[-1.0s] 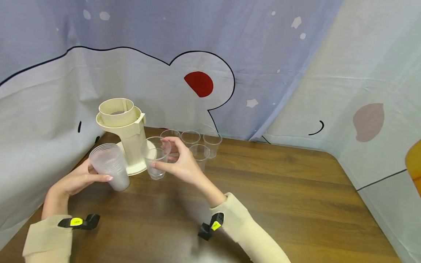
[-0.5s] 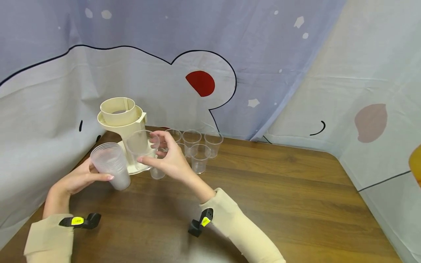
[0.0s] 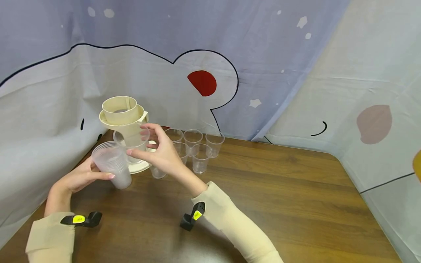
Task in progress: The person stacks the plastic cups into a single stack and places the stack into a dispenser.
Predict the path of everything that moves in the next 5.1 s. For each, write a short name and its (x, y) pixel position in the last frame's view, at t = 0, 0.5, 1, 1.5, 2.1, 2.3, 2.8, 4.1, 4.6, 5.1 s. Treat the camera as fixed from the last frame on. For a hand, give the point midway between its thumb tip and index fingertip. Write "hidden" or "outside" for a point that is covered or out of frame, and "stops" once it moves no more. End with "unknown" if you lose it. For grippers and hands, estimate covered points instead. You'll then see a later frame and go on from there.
clear plastic cup: (132, 141) (120, 136) (108, 132) (101, 132) (97, 138) (98, 139) (103, 144) (108, 152) (108, 156) (110, 158)
right hand: (137, 138) (125, 132) (113, 127) (106, 128) (103, 134) (103, 135) (109, 134) (113, 145) (112, 147) (113, 149)

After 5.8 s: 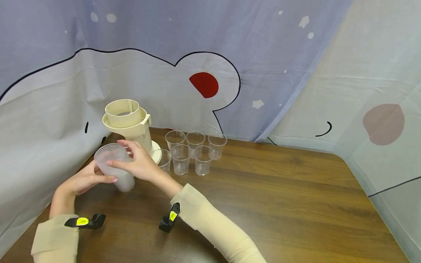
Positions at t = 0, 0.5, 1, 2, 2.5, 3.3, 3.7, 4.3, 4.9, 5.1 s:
right hand: (116, 151) (116, 151) (117, 152) (140, 147) (163, 145) (196, 138) (208, 136) (223, 134) (227, 138) (225, 139)

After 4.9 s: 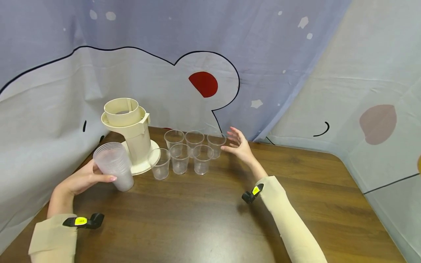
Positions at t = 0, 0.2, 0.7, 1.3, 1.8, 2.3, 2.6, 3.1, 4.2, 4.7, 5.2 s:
clear plastic cup: (216, 145) (216, 145) (216, 145) (216, 145) (218, 144) (221, 142) (221, 141) (218, 137) (191, 130) (175, 126) (158, 127)
right hand: (227, 137) (224, 139) (219, 141) (216, 141) (219, 140) (222, 137) (221, 137) (217, 133) (192, 125) (176, 122) (159, 123)

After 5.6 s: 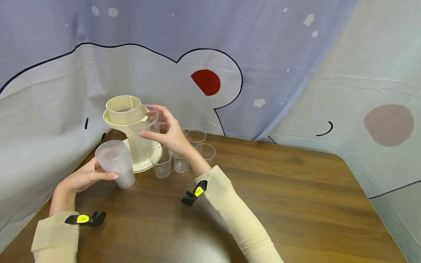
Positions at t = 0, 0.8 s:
clear plastic cup: (145, 126) (123, 129)
right hand: (146, 120) (126, 125)

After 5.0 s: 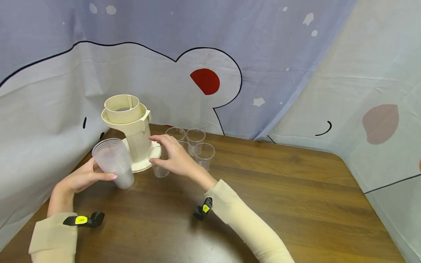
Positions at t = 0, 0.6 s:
right hand: (151, 148) (167, 147)

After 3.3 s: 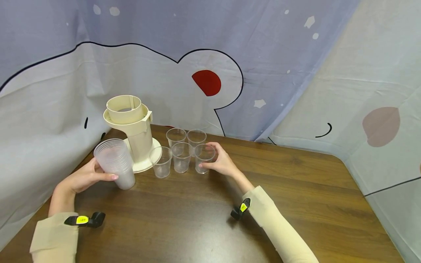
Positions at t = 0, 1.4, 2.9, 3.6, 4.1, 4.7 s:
clear plastic cup: (204, 158) (205, 157) (200, 148) (194, 142) (182, 137) (160, 131)
right hand: (204, 154) (206, 153) (200, 143) (194, 136) (183, 132) (159, 127)

